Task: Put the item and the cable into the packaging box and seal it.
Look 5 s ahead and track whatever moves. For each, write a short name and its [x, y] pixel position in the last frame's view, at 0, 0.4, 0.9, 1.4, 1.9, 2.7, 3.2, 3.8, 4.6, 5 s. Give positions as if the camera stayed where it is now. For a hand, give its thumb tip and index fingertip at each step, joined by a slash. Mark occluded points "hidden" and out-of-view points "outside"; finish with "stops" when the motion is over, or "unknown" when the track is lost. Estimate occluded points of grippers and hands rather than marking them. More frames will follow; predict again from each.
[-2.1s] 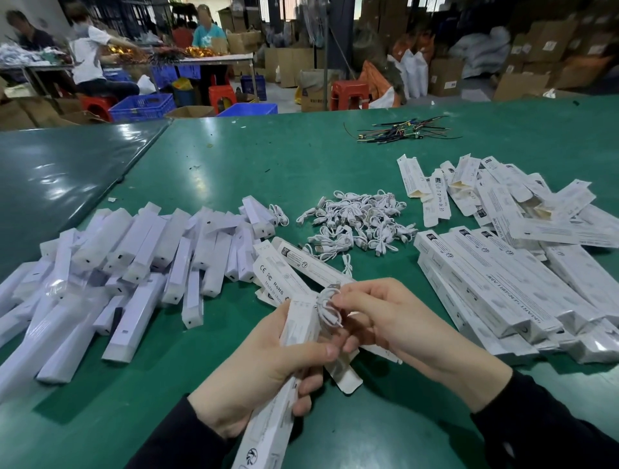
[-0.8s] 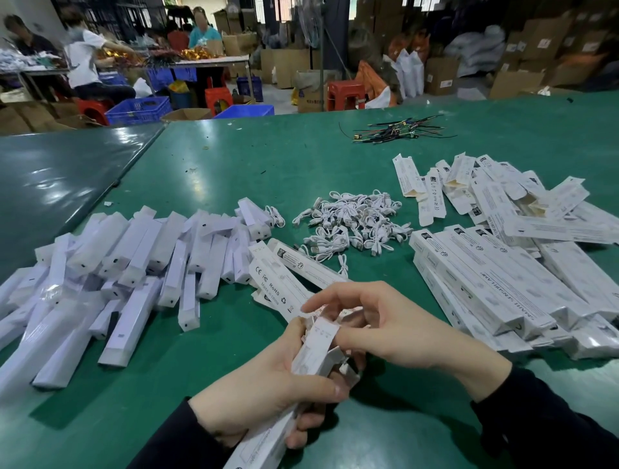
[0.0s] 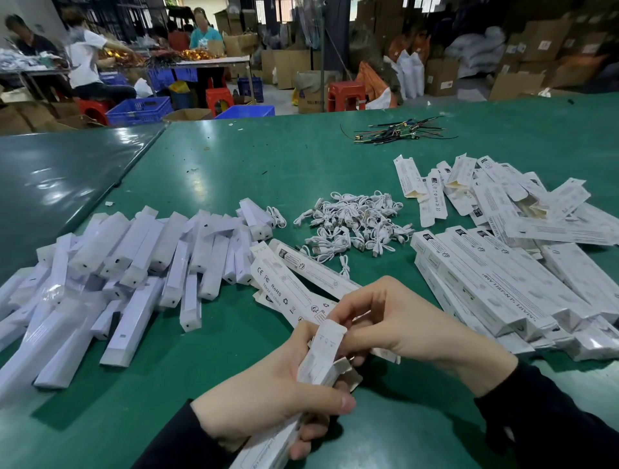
long white printed lamp box: [293, 406] [295, 407] [298, 409] [301, 391] [288, 392] [299, 392] [290, 388] [298, 392] [286, 377] [289, 380]
left hand: [355, 413]/[353, 336] [352, 415]/[344, 346] [294, 425]/[344, 328] [325, 400]/[351, 339] [336, 352]/[348, 333] [346, 362]/[353, 316] [337, 351]/[346, 310] [341, 362]/[347, 316] [318, 304]/[321, 302] [320, 310]/[321, 299]
right hand: [327, 358]/[323, 343] [323, 360]/[320, 350] [331, 357]/[331, 351] [330, 327]/[317, 313] [331, 325]/[318, 315] [336, 343]/[335, 326] [331, 313]/[333, 315] [332, 349]/[331, 343] [321, 314]/[324, 314] [319, 306]/[320, 306]

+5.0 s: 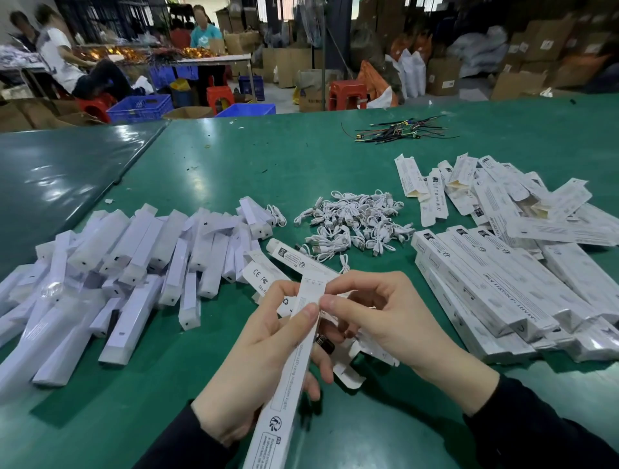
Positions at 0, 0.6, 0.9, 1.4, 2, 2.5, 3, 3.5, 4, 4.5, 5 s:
long white printed lamp box: [288, 379] [288, 382] [287, 382] [288, 386] [246, 363] [245, 359] [248, 356] [248, 357] [247, 357] [245, 356] [238, 343]
left hand: [319, 309]/[321, 298] [320, 311]/[326, 306] [325, 315]/[319, 316] [329, 321]/[316, 307] [318, 340]/[315, 305] [312, 343]/[309, 317] [311, 341]/[307, 317] [315, 335]/[308, 319] [312, 334]/[309, 317] [305, 343]/[304, 314] [289, 343]/[294, 293]
right hand: [319, 305]/[320, 306] [322, 310]/[322, 309] [322, 301]/[322, 272] [321, 302]/[315, 302] [315, 314]/[320, 305] [312, 317]/[307, 301] [315, 323]/[313, 306] [317, 327]/[314, 312] [321, 329]/[315, 313] [316, 323]/[312, 310] [318, 315]/[318, 305]

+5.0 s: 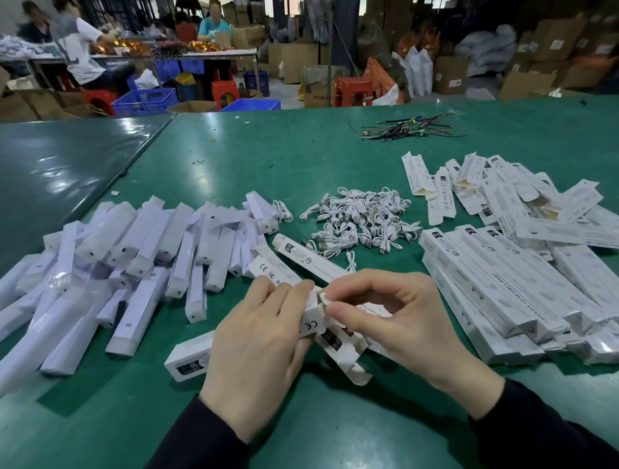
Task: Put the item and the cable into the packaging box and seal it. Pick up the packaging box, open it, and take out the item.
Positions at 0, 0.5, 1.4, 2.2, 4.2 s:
long white printed lamp box: [247, 337] [244, 327] [243, 344] [242, 332] [507, 284]
left hand: [296, 338]/[302, 289] [292, 340]/[304, 286] [302, 332]/[303, 292] [218, 242]/[217, 238] unknown
right hand: [328, 311]/[328, 301] [329, 307]/[324, 297] [315, 320]/[306, 291] [331, 299]/[322, 268] unknown

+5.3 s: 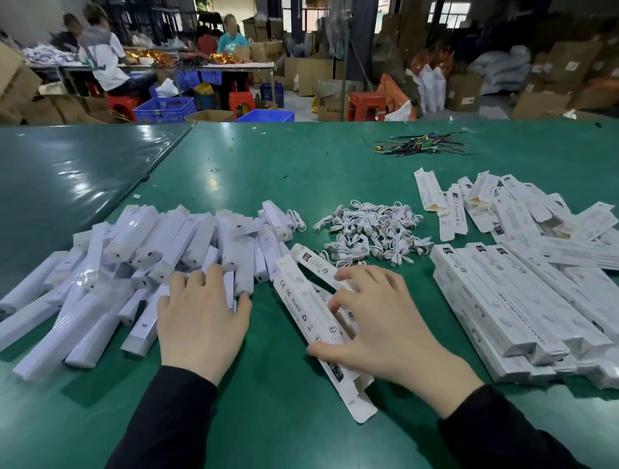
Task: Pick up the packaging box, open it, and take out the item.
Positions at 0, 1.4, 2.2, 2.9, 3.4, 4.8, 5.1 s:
long white printed lamp box: [319, 331] [313, 348] [316, 362] [303, 364] [318, 369] [316, 377] [313, 380]
left hand: [243, 290]/[219, 277] [306, 288]/[300, 267] [319, 298]/[304, 263] [306, 287]/[311, 254] [317, 302]/[315, 268] [318, 300]/[325, 281] [317, 301]/[328, 288]
right hand: [304, 348]/[327, 320] [296, 331]/[314, 253] [300, 323]/[312, 268] [296, 329]/[299, 261] [294, 327]/[301, 265] [299, 341]/[310, 273] [300, 348]/[318, 264]

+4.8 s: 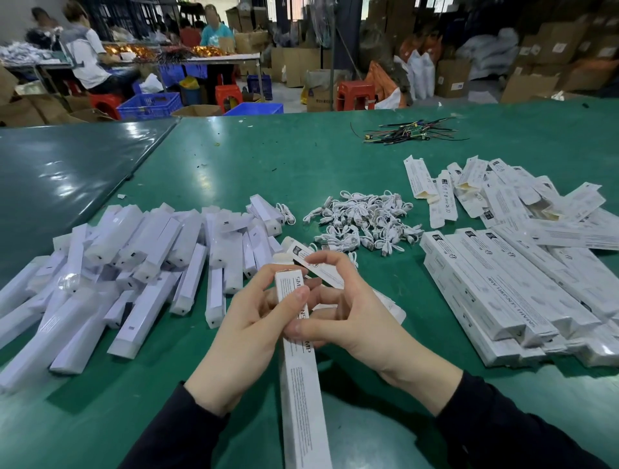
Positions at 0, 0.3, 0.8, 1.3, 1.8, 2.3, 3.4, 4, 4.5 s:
long white printed lamp box: [303, 372] [301, 375] [309, 375] [320, 389] [322, 388] [308, 388] [286, 354] [335, 294] [256, 286]
left hand: [306, 293]/[313, 274] [305, 295]/[316, 281] [306, 298]/[305, 275] [333, 326]/[328, 315] [331, 324]/[302, 300] [329, 320]/[299, 283] [251, 269]/[269, 259] [320, 328]/[325, 317] [269, 257]/[289, 268]
right hand: [288, 335]/[298, 267] [289, 342]/[306, 257] [287, 330]/[298, 272] [306, 285]/[299, 305] [306, 286]/[298, 308] [308, 290]/[294, 295] [312, 292]/[305, 246] [328, 275]/[332, 245] [261, 318]/[247, 294]

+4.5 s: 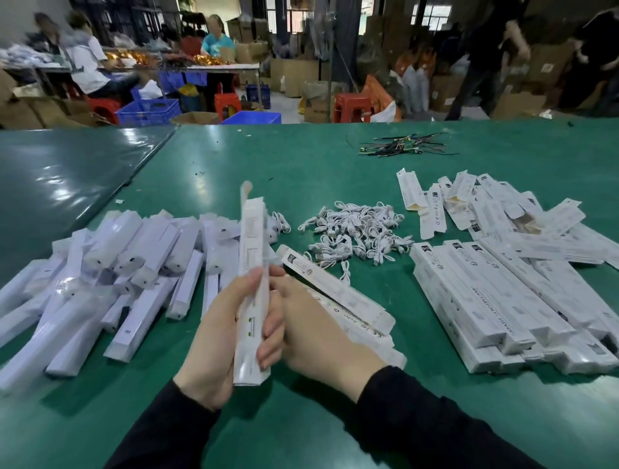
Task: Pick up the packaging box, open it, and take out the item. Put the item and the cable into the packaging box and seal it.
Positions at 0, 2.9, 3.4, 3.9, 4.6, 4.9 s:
long white printed lamp box: [252, 292] [273, 377] [287, 378] [294, 353] [290, 376] [283, 350]
white bar-shaped sensor lamp: [211, 298] [365, 318] [332, 343] [317, 320] [297, 367] hidden
left hand: [265, 265]/[284, 275] [309, 333]/[308, 360] [326, 346]/[332, 362] [322, 317]/[338, 325] [327, 322]/[335, 340] [307, 298]/[324, 323]
right hand: [256, 323]/[243, 300] [368, 328]/[354, 311] [365, 278]/[344, 258] [384, 232]/[370, 232] [336, 265]/[309, 263] [359, 256]/[343, 267]

